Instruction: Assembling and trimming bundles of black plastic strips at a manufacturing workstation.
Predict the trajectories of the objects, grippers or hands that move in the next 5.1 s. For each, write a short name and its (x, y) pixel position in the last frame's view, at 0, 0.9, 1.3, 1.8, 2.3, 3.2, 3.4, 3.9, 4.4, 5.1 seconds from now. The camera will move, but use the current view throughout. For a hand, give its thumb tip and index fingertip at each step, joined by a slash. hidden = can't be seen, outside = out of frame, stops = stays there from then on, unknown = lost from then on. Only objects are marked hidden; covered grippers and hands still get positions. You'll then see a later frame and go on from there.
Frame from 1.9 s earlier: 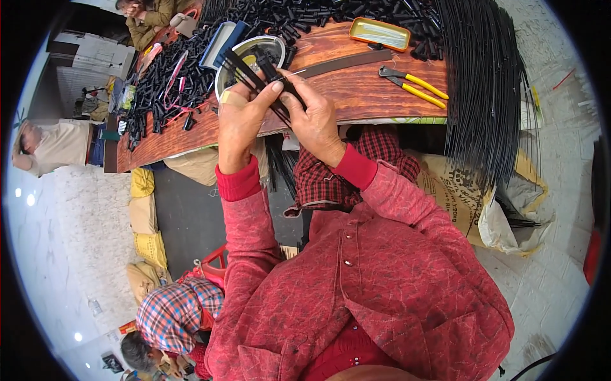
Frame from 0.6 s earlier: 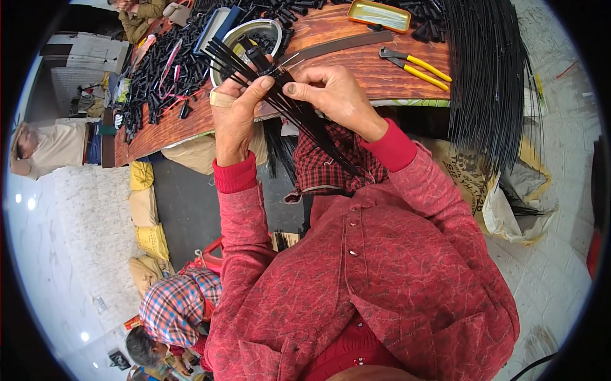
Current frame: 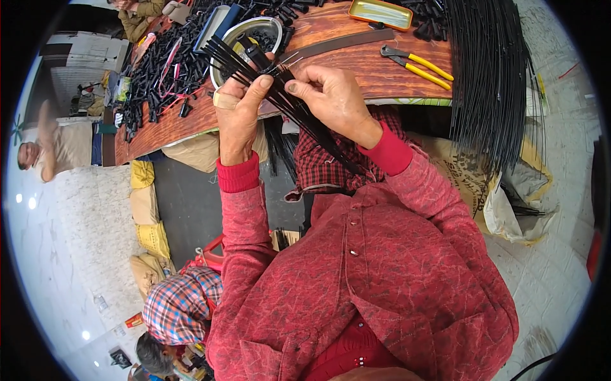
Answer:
bundle of black ribs wired to a plastic hub: (281, 98) (281, 97) (283, 97) (281, 102) (282, 103) (280, 107) stops
left hand: (268, 76)/(266, 56) (270, 75)/(267, 60) (271, 76)/(269, 63) (268, 81)/(264, 62) (268, 80)/(263, 64) (264, 86)/(260, 66) (264, 84)/(261, 64) (260, 95)/(257, 72) (266, 97)/(268, 70) (267, 93)/(262, 71)
right hand: (290, 85)/(300, 88) (289, 82)/(302, 87) (289, 79)/(305, 86) (284, 91)/(297, 93) (286, 90)/(304, 95) (280, 88)/(294, 99) (280, 92)/(292, 98) (278, 100)/(289, 106) (285, 103)/(298, 106) (280, 99)/(287, 97)

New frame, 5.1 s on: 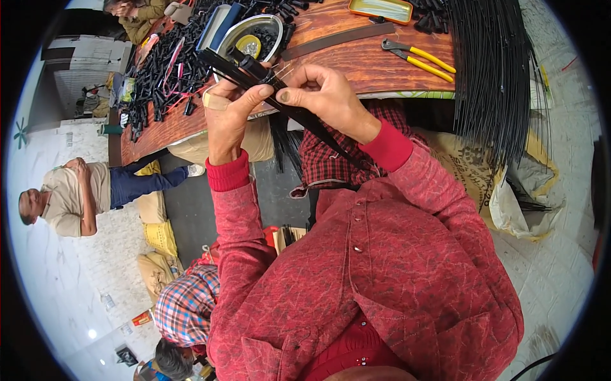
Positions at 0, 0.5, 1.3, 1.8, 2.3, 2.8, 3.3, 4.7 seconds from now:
right hand: (282, 94)/(289, 92) (278, 96)/(287, 92) (278, 91)/(290, 86) (278, 97)/(287, 91) (281, 80)/(297, 79) (289, 95)/(292, 89) (289, 94)/(291, 91) (283, 104)/(277, 85)

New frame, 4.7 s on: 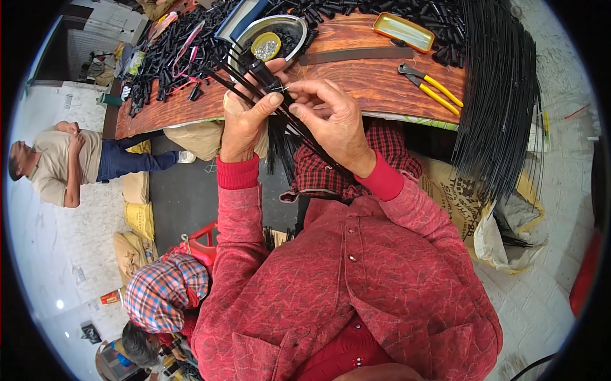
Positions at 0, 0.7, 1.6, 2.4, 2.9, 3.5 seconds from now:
left hand: (282, 94)/(277, 62) (290, 93)/(284, 62) (295, 85)/(289, 60) (299, 89)/(294, 64) (301, 88)/(293, 69) (299, 93)/(292, 72)
right hand: (296, 107)/(294, 88) (300, 110)/(292, 91) (319, 101)/(306, 86) (314, 102)/(313, 101) (309, 88)/(310, 77) (393, 80)/(403, 63)

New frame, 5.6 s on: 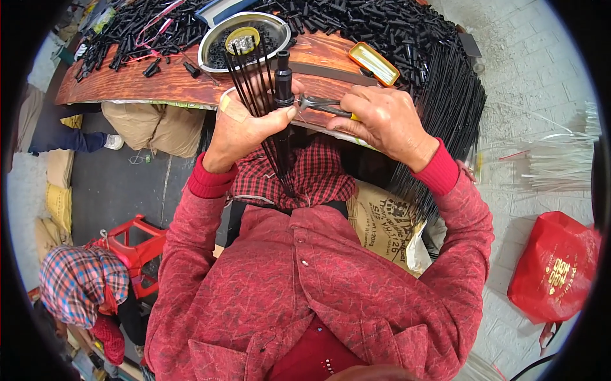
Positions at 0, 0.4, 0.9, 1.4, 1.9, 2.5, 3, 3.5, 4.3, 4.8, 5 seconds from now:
bundle of black ribs wired to a plastic hub: (274, 126) (265, 132) (258, 131) (256, 131) (259, 123) (250, 122) stops
yellow-handled cutting pliers: (346, 110) (338, 117) (333, 123) (330, 123) (324, 118) (322, 117) (303, 108) (300, 109) (295, 112) (291, 115) (288, 116)
left hand: (291, 109)/(294, 88) (288, 123)/(288, 103) (274, 118)/(276, 95) (274, 119)/(274, 94) (269, 112)/(270, 88) (249, 103)/(256, 80) (243, 104)/(248, 83) (244, 102)/(247, 83) (246, 98)/(246, 73) (250, 102)/(250, 74) (249, 105)/(249, 77)
right hand: (333, 127)/(352, 111) (325, 133)/(344, 115) (319, 142)/(335, 130) (314, 139)/(325, 128) (308, 135)/(325, 125) (294, 129)/(298, 129) (278, 112)/(274, 112) (268, 116)/(271, 111) (261, 111)/(264, 97) stops

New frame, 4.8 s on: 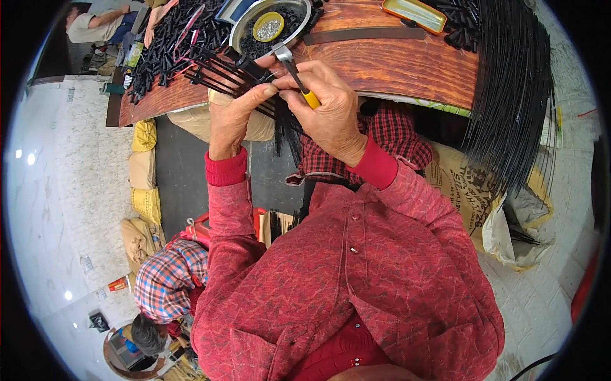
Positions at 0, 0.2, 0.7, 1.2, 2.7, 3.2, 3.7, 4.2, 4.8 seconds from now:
yellow-handled cutting pliers: (305, 91) (303, 93) (325, 97) (335, 83) (352, 99) (346, 76) (338, 75) (352, 108) (345, 90)
left hand: (271, 87)/(265, 59) (272, 90)/(265, 63) (270, 88)/(266, 67) (285, 83)/(280, 63) (296, 96)/(297, 73) (293, 85)/(290, 67) (287, 89)/(286, 70) (296, 101)/(297, 77) (289, 95)/(288, 71)
right hand: (289, 90)/(284, 79) (289, 93)/(283, 82) (309, 96)/(299, 85) (348, 82)/(333, 74) (325, 87)/(375, 114) (367, 100)/(359, 52) (360, 83)/(347, 68) (361, 105)/(377, 142) (377, 93)/(392, 118)

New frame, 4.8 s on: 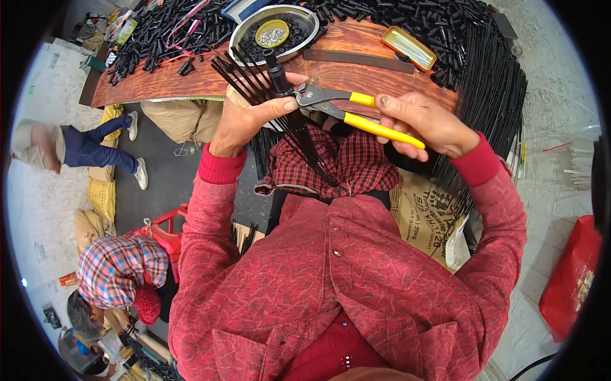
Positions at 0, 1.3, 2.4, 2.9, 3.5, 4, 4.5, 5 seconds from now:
yellow-handled cutting pliers: (350, 108) (353, 105) (333, 116) (328, 80) (314, 73) (341, 106) (338, 108) (335, 116)
left hand: (296, 102)/(298, 79) (302, 100)/(306, 80) (283, 105)/(288, 72) (287, 104)/(290, 70) (288, 100)/(288, 73) (284, 101)/(284, 74) (286, 105)/(283, 81) (282, 115)/(283, 87)
right hand: (381, 115)/(385, 139) (379, 119)/(352, 108) (344, 121)/(338, 148) (322, 114)/(322, 103) (301, 106)/(288, 90) (352, 120)/(341, 115) (360, 122)/(346, 105) (348, 132)/(347, 129)

